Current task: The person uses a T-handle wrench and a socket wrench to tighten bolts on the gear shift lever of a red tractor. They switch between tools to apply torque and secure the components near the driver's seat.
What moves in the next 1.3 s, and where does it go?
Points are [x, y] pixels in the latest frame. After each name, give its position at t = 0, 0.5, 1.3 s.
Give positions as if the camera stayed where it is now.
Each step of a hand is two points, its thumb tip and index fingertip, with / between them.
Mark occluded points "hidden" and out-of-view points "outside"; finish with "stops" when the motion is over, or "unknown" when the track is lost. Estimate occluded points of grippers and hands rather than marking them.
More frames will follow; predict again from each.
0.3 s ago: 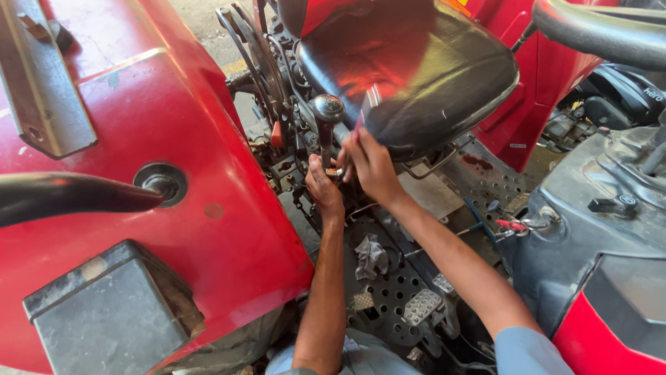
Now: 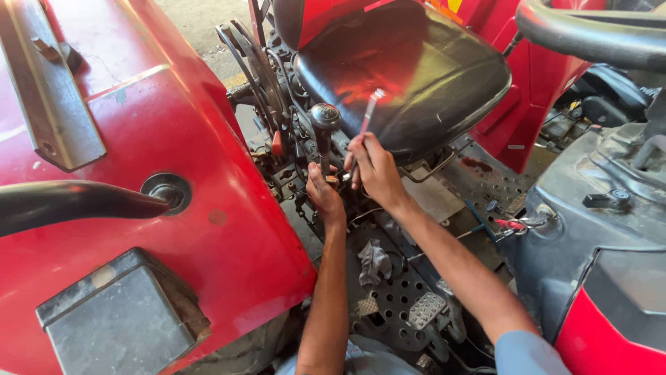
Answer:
red-handled wrench: [363, 129] [354, 221] [368, 196]
right hand: [354, 146]/[351, 154] [343, 213]/[346, 204] [343, 190]/[343, 195]

